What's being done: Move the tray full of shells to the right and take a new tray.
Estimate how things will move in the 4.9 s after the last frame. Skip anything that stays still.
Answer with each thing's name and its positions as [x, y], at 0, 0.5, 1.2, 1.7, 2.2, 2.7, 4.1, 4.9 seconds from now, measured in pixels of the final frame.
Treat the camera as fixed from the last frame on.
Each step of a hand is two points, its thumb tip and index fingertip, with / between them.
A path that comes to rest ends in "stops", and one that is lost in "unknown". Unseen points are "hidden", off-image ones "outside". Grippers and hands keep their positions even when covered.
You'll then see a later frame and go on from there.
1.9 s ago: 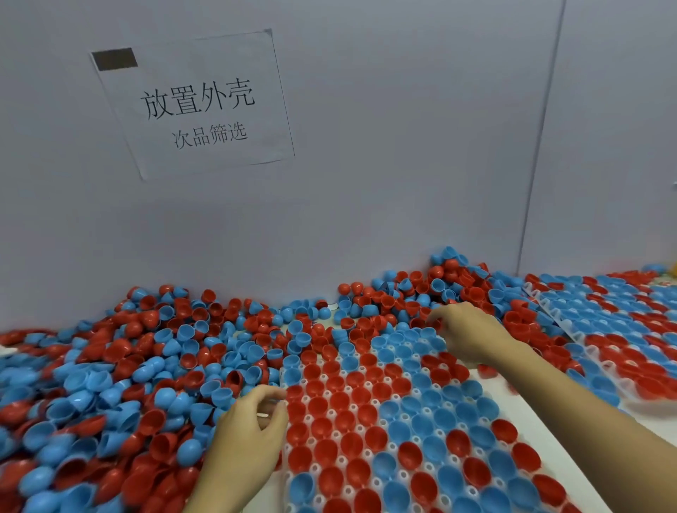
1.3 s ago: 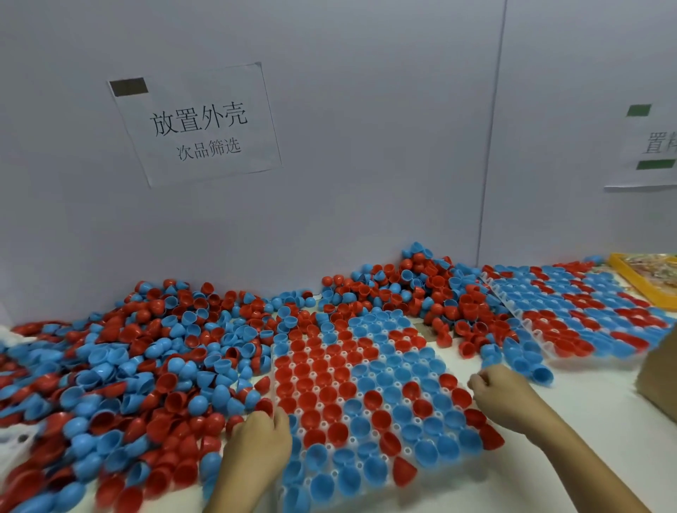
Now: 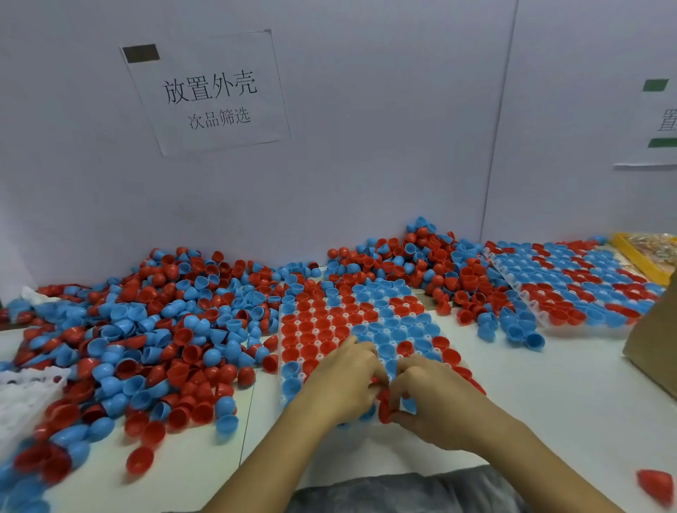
left hand: [384, 377]/[390, 374] [380, 381]/[385, 370] [310, 387]/[313, 384] [314, 431]/[309, 413] [307, 418]/[300, 393] [295, 422]/[297, 407] [286, 364]/[296, 364] [289, 364]/[302, 365]
right hand: [377, 413]/[374, 397] [374, 400]/[365, 388] [310, 415]/[307, 406] [305, 413]/[298, 404] [338, 387]/[339, 377] [324, 384]/[323, 376] [465, 326]/[450, 348] [453, 378]/[446, 350]

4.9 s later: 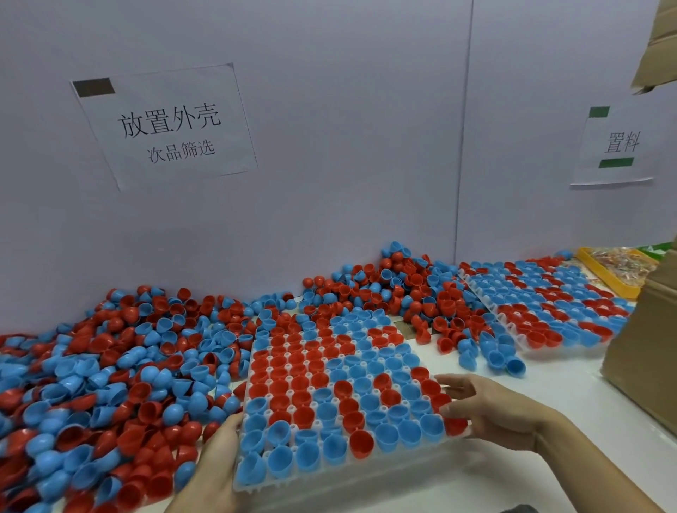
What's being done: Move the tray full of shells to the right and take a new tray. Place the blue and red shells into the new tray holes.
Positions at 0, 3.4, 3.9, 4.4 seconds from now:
tray full of red and blue shells: [336, 386] [472, 274] stops

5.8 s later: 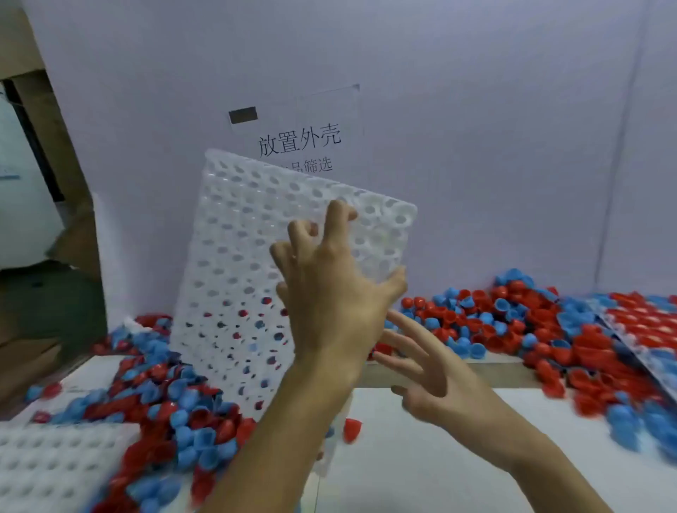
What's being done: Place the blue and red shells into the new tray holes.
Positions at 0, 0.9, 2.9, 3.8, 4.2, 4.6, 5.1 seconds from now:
white plastic tray: [280, 296] [436, 358] hidden [461, 422] [450, 421] stops
left hand: [402, 262]/[355, 214] [349, 342]/[339, 340] unknown
right hand: [393, 397]/[378, 312] [510, 371]/[499, 351] unknown

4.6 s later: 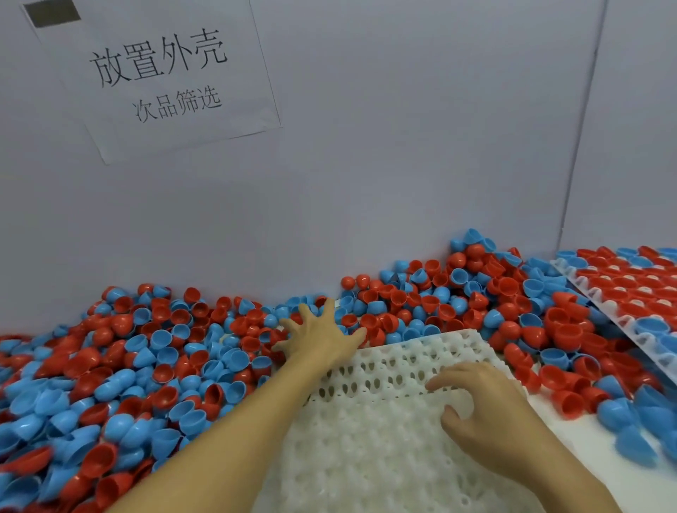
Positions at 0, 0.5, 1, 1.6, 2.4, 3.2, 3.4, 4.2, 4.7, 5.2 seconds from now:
handful of red and blue shells: hidden hidden hidden hidden hidden [387, 286] [370, 283] [264, 278] [264, 270] [283, 366]
left hand: [367, 326]/[328, 298] [334, 318]/[322, 294] [344, 297]/[312, 274] [330, 315]/[317, 288] [359, 289]/[333, 266] [404, 309]/[388, 276] [383, 302]/[370, 281] [279, 276]/[260, 271] [285, 264]/[283, 268] [294, 359]/[311, 353]
right hand: [437, 404]/[420, 387] [433, 398]/[418, 380] [434, 397]/[417, 380] [434, 397]/[417, 380] [436, 393]/[419, 373] [435, 394]/[417, 376] [439, 394]/[418, 376] [434, 395]/[417, 381] [435, 396]/[417, 382] [426, 411]/[409, 399]

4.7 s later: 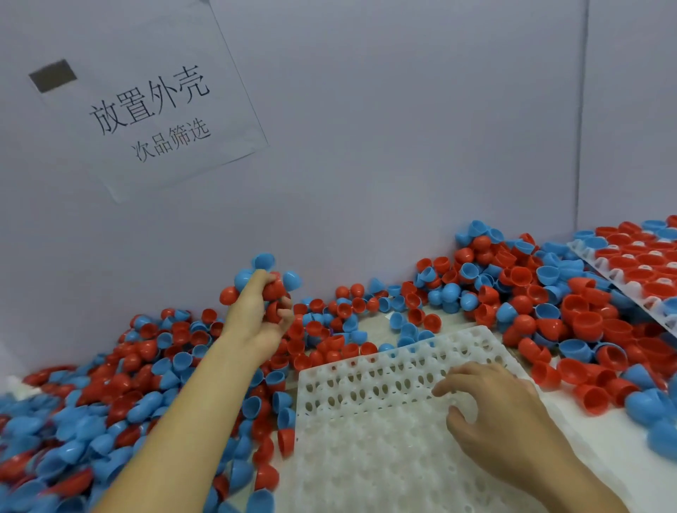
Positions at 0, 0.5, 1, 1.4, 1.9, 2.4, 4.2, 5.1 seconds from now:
handful of red and blue shells: [262, 288] [284, 381] [274, 372] [285, 381] [247, 382] [220, 404] [234, 401] [275, 403]
blue shell pair: hidden [300, 358] [303, 351] [329, 360] [330, 361] [299, 463] outside outside
blue shell pair: hidden hidden hidden [290, 358] [252, 361] [216, 394] [229, 393] [282, 378]
left hand: [283, 280]/[281, 284] [291, 375]/[311, 366] [289, 373]/[294, 351] [303, 388]/[309, 351] [255, 372]/[267, 361] [234, 385]/[233, 390] [242, 383]/[252, 378] [279, 387]/[310, 377]
right hand: [442, 400]/[423, 386] [434, 415]/[414, 405] [324, 334]/[304, 318] [333, 333]/[320, 331] [346, 357]/[321, 357] [270, 482]/[288, 455] outside [310, 382]/[299, 374]

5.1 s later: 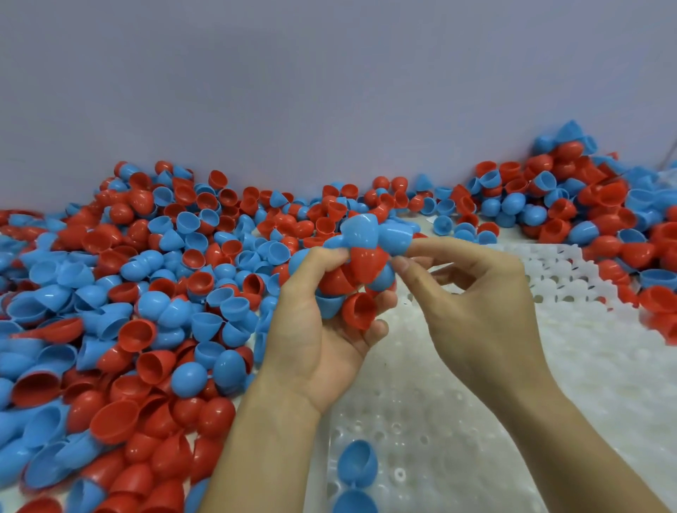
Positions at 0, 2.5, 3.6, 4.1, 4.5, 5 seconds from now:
handful of red and blue shells: [347, 273] [312, 275] [340, 282] [324, 320] [312, 298] [335, 296]
blue shell pair: [386, 235] [401, 491] stops
blue shell pair: hidden [326, 244] [416, 294] [465, 445] [456, 509] outside
left hand: [362, 252]/[392, 250] [336, 253]/[344, 246] [374, 276]/[370, 246] [358, 308]/[352, 283] [355, 282]/[349, 273] [374, 285]/[375, 270]
right hand: [392, 256]/[388, 241] [360, 342]/[353, 325] [416, 298]/[402, 291] [431, 432]/[463, 430] [447, 496]/[449, 486] [428, 382]/[422, 396]

